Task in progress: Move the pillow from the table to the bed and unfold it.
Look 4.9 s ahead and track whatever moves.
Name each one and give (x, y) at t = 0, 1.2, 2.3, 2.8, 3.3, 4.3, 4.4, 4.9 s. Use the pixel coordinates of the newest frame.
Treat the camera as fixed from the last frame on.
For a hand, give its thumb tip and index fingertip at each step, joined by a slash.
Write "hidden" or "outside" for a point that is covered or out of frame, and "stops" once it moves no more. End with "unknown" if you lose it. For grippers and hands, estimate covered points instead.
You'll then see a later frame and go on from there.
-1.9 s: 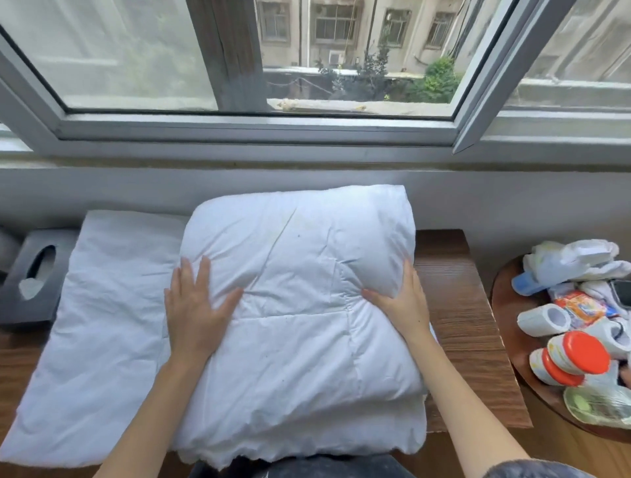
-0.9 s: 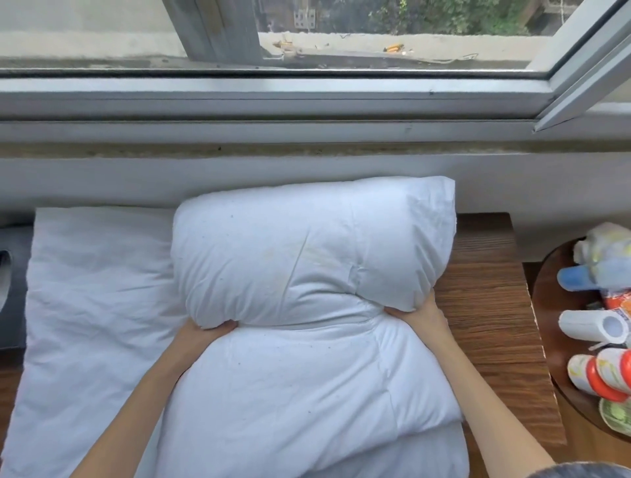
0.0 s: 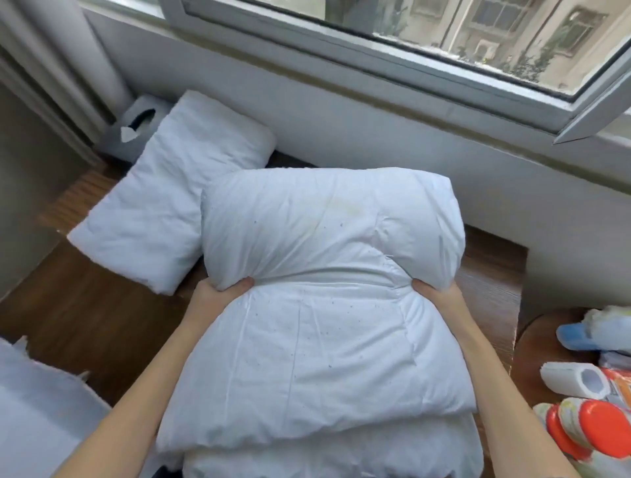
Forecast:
white quilted duvet: (325, 320) outside outside outside outside outside outside outside
left hand: (253, 279)/(246, 278) outside outside outside outside outside outside outside
right hand: (411, 283)/(415, 263) (236, 423)/(235, 357) outside outside outside outside outside outside

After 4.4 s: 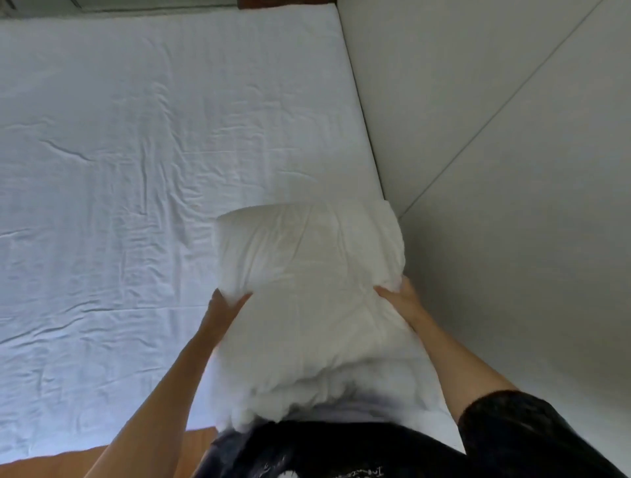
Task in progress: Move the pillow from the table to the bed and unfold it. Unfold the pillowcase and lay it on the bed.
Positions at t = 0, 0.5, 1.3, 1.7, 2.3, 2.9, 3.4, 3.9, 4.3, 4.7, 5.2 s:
white quilted duvet: (317, 310) (315, 297) (310, 263) (293, 195) (287, 196) (281, 206) (264, 226) (217, 219) (207, 227) stops
left hand: (257, 295)/(229, 297) (277, 327)/(240, 331) (281, 327)/(238, 287) (239, 134)/(214, 127) (267, 277)/(257, 261) (330, 250)/(307, 233) (225, 267)/(220, 257) (32, 276)/(51, 268) outside (77, 318)/(82, 305) (222, 330)/(224, 316)
right hand: (366, 286)/(392, 277) (329, 346)/(353, 304) (306, 293)/(307, 256) (303, 138)/(315, 112) (329, 261)/(354, 246) (310, 276)/(322, 266) (254, 254)/(276, 248) (74, 152)/(114, 135) outside/(11, 269) (143, 287)/(150, 280) (308, 315)/(329, 310)

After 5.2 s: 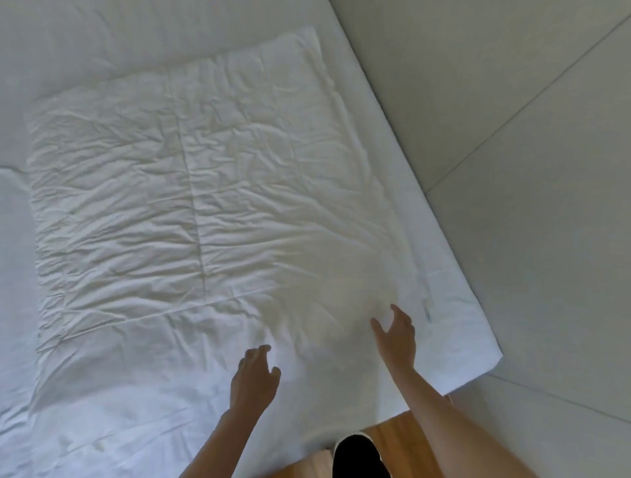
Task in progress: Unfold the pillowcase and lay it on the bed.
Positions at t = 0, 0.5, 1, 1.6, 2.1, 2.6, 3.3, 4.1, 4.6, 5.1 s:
white quilted duvet: (212, 237) (215, 229) (228, 224) (225, 222) (231, 230) (218, 255) (155, 268) (50, 322) outside outside
left hand: (274, 363)/(268, 343) (335, 326)/(328, 307) (335, 271)/(309, 262) (317, 287)/(309, 277) (339, 274)/(303, 268) (250, 332)/(235, 313) outside outside outside outside
right hand: (373, 319)/(393, 306) (370, 271)/(379, 269) (333, 318)/(337, 312) (392, 274)/(399, 271) (331, 328)/(322, 321) (244, 232)/(262, 244) outside outside outside outside

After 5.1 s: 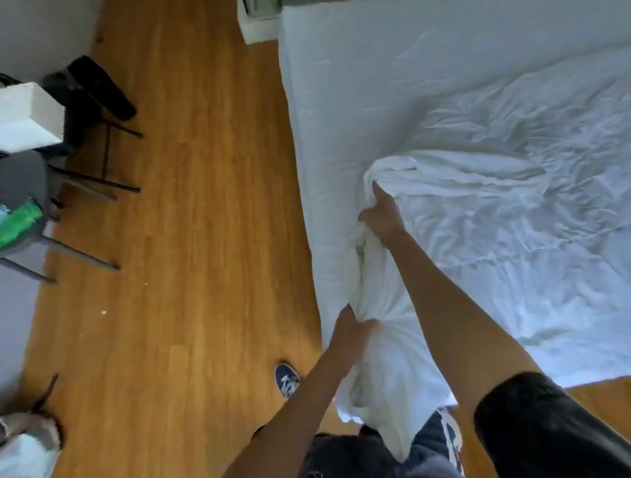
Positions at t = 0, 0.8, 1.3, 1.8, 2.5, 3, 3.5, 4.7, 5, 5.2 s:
white quilted duvet: (498, 222) (488, 226) (488, 226) (488, 226) (453, 167) (443, 164) (458, 134) (418, 259) (413, 255) (413, 244)
left hand: (383, 322)/(373, 309) (280, 304)/(285, 298) (265, 218)/(272, 218) (327, 170)/(331, 173) (381, 128)/(405, 126) (301, 113)/(304, 119) (320, 158)/(328, 167) (345, 362)/(364, 326) (355, 326)/(367, 313) (356, 325)/(363, 316)
right hand: (361, 217)/(373, 184) (338, 331)/(344, 324) (304, 278)/(310, 278) (359, 208)/(370, 226) (314, 138)/(315, 139) (310, 156)/(319, 164) (290, 216)/(299, 227) (383, 340)/(383, 354) (380, 322)/(377, 337) (404, 337)/(398, 362)

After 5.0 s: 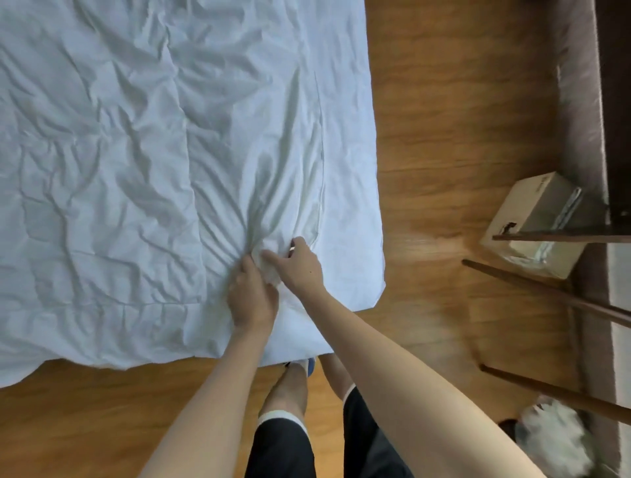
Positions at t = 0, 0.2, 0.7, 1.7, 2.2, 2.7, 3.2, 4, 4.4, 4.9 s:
white quilted duvet: (153, 172) (121, 171) (92, 154) (135, 110) (135, 110) (135, 110) (135, 110) outside outside outside
left hand: (267, 284)/(250, 261) (262, 290)/(249, 277) (298, 337)/(294, 320) (473, 261)/(434, 250) outside outside outside outside outside outside
right hand: (261, 250)/(285, 254) (284, 218)/(322, 225) (257, 122)/(258, 135) (501, 102)/(491, 107) outside outside outside outside outside outside

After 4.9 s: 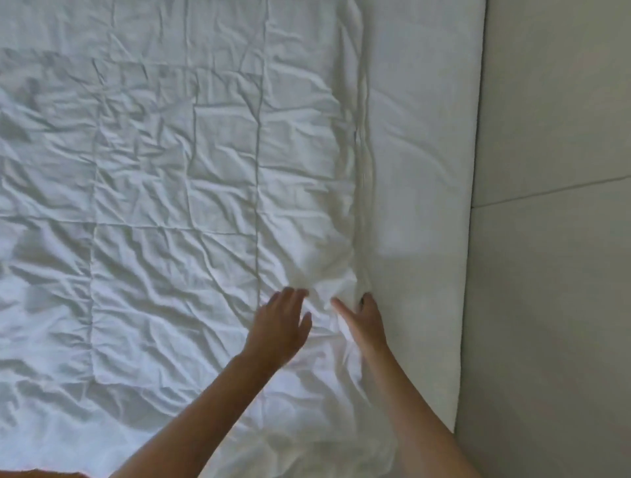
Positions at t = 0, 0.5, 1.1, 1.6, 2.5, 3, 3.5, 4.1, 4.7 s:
white quilted duvet: (168, 227) (221, 176) (238, 176) (295, 188) (278, 278) (234, 291) (175, 154) stops
left hand: (311, 314)/(307, 297) (315, 235)/(308, 236) (350, 236)/(355, 223) (421, 245)/(395, 217) (324, 335)/(321, 304) (284, 432)/(282, 390) outside outside outside
right hand: (331, 299)/(344, 299) (300, 115)/(340, 110) (347, 100)/(358, 86) (409, 173)/(437, 149) (391, 289)/(422, 268) (376, 356)/(394, 335) (205, 451)/(231, 409) outside outside

